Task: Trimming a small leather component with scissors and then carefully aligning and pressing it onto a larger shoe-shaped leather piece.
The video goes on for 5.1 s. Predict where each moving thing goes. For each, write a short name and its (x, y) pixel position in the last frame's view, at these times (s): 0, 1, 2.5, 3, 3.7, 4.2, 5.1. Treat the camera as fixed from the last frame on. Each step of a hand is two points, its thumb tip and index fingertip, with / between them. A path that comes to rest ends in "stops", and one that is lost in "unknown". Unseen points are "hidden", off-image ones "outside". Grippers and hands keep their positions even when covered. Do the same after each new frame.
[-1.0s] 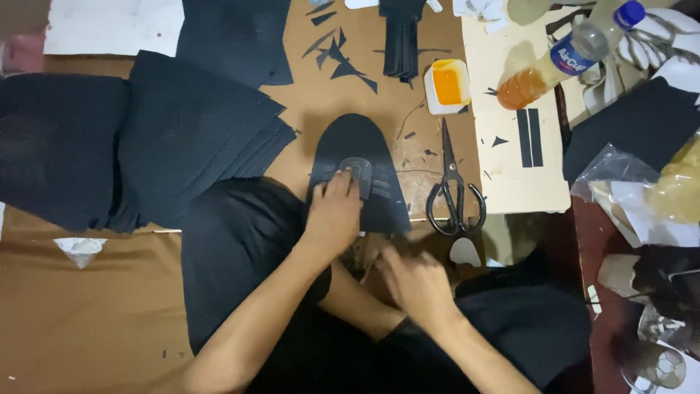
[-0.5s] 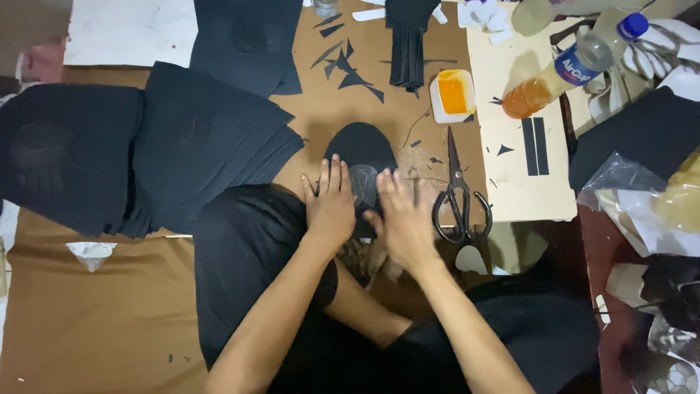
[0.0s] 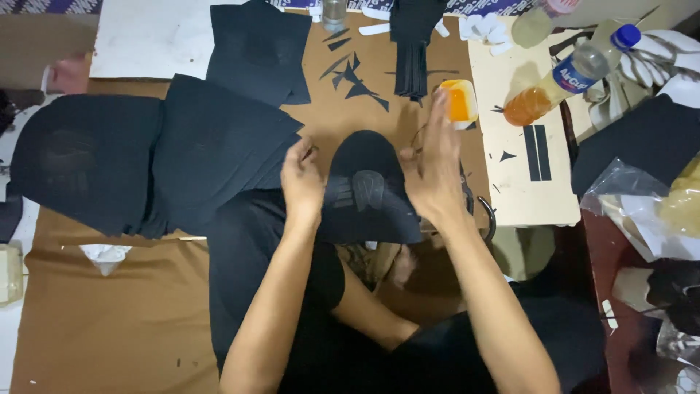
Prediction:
black shoe-shaped leather piece with patch: (367, 189) (369, 190) (375, 179) (380, 187) (379, 182) (385, 177) (80, 155)
left hand: (308, 164)/(302, 140) (336, 170)/(328, 179) (336, 191)/(328, 169) (256, 157)/(241, 140) (363, 178)/(336, 173) (374, 170)/(354, 155) (22, 151)/outside
right hand: (409, 149)/(438, 88) (390, 183)/(410, 176) (363, 184)/(392, 143) (318, 153)/(357, 101) (361, 166)/(390, 131) (403, 178)/(435, 161) (451, 262)/(451, 249)

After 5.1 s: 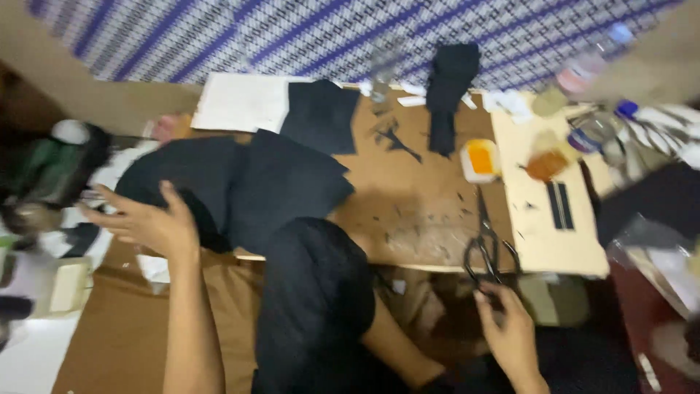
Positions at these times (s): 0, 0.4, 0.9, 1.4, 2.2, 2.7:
black shoe-shaped leather piece with patch: (320, 116) (320, 116) (320, 116) (329, 115) (321, 64) (436, 229)
left hand: (162, 177)/(94, 189) (411, 234)/(401, 206) (423, 294)/(408, 294) (320, 115)/(311, 117) (313, 66)/(312, 53) (417, 229)/(424, 221)
right hand: (480, 298)/(480, 287) (431, 229)/(437, 205) (425, 308)/(420, 293) (452, 274)/(455, 256) (461, 273)/(466, 254) (459, 237)/(459, 217)

